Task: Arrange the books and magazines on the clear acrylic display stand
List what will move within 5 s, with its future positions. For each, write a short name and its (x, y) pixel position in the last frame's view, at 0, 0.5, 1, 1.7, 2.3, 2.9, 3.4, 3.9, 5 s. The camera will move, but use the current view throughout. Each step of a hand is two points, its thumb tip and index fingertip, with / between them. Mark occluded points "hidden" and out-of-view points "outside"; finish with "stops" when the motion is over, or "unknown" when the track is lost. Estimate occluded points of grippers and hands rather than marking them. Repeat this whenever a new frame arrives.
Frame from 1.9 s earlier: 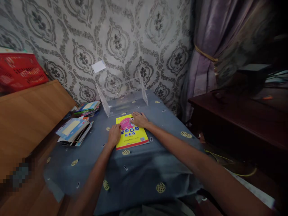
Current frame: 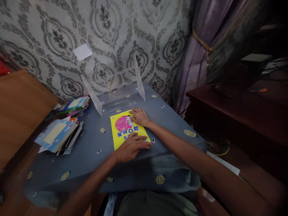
yellow workbook with pink cartoon cover: (129, 129) (129, 129) (129, 129) (129, 129) (129, 129) (108, 97) (126, 131) stops
left hand: (140, 148)/(152, 150) (114, 123)/(117, 120) (114, 121)/(116, 119) (115, 120)/(116, 119) (114, 120)/(111, 116) (104, 122)/(109, 109) (116, 130)/(117, 132) (107, 130)/(110, 127) (117, 128)/(118, 125)
right hand: (130, 117)/(130, 113) (128, 119)/(127, 117) (119, 148)/(114, 152) (130, 114)/(130, 110) (131, 114)/(130, 111) (136, 104)/(132, 105) (124, 119)/(121, 121) (112, 133)/(111, 127) (136, 119)/(131, 113)

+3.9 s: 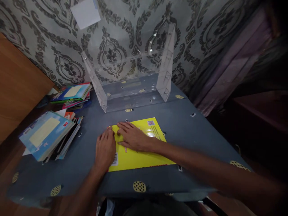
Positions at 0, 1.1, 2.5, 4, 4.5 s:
left hand: (112, 137)/(115, 132) (126, 137)/(127, 130) (112, 136)/(112, 130) (174, 170)/(183, 161) (133, 141)/(140, 135)
right hand: (118, 143)/(117, 133) (153, 128)/(146, 117) (153, 131)/(149, 127) (158, 122)/(149, 115) (156, 128)/(149, 126)

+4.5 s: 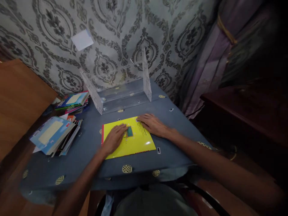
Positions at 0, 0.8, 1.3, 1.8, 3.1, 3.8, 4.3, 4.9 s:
left hand: (123, 134)/(129, 129) (117, 130)/(122, 126) (118, 130)/(122, 126) (118, 131)/(122, 126) (115, 130)/(119, 126) (129, 138)/(132, 130) (145, 160)/(159, 157) (122, 141)/(125, 133)
right hand: (141, 123)/(137, 121) (126, 111)/(138, 119) (135, 103)/(141, 118) (165, 68)/(159, 101) (122, 125)/(118, 124) (134, 122)/(129, 121) (135, 122)/(129, 122) (132, 129)/(129, 124)

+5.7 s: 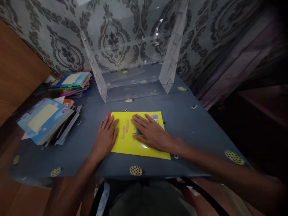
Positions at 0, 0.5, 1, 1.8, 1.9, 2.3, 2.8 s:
yellow workbook with pink cartoon cover: (137, 133) (137, 133) (138, 128) (129, 119) (127, 119) (126, 109) (128, 110)
left hand: (117, 129)/(118, 121) (134, 159)/(135, 139) (126, 143)/(128, 143) (110, 117)/(108, 127) (108, 114)/(105, 125) (102, 102)/(110, 109) (112, 110)/(113, 110)
right hand: (133, 136)/(129, 122) (146, 136)/(143, 120) (161, 129)/(150, 125) (154, 117)/(151, 112) (150, 116)/(146, 108) (132, 123)/(130, 116) (138, 117)/(135, 114)

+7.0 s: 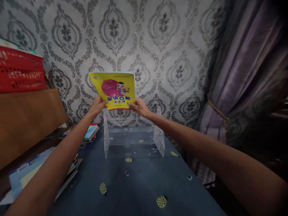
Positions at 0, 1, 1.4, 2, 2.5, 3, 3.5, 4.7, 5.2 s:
yellow workbook with pink cartoon cover: (116, 93) (118, 99) stops
left hand: (110, 101)/(107, 96) (108, 106)/(108, 104) (109, 108)/(109, 104) (108, 108)/(109, 105) (109, 109)/(109, 105) (109, 110)/(109, 105) (110, 109)/(109, 106) (109, 100)/(111, 107) (109, 101)/(110, 109)
right hand: (126, 102)/(126, 102) (126, 105)/(126, 103) (126, 107)/(126, 105) (127, 106)/(126, 103) (130, 109)/(127, 105) (129, 110)/(127, 104) (129, 109)/(127, 104) (127, 104)/(127, 106) (125, 105)/(126, 108)

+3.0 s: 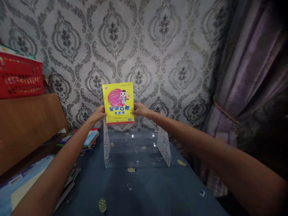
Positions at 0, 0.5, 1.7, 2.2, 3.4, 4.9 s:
left hand: (109, 115)/(108, 110) (109, 114)/(109, 111) (108, 105)/(110, 112) (109, 106)/(110, 114) (110, 112)/(110, 117) (107, 111)/(106, 113)
right hand: (130, 114)/(128, 109) (130, 114)/(127, 108) (127, 109)/(127, 110) (126, 110)/(127, 113) (127, 112)/(128, 113) (129, 108)/(127, 106)

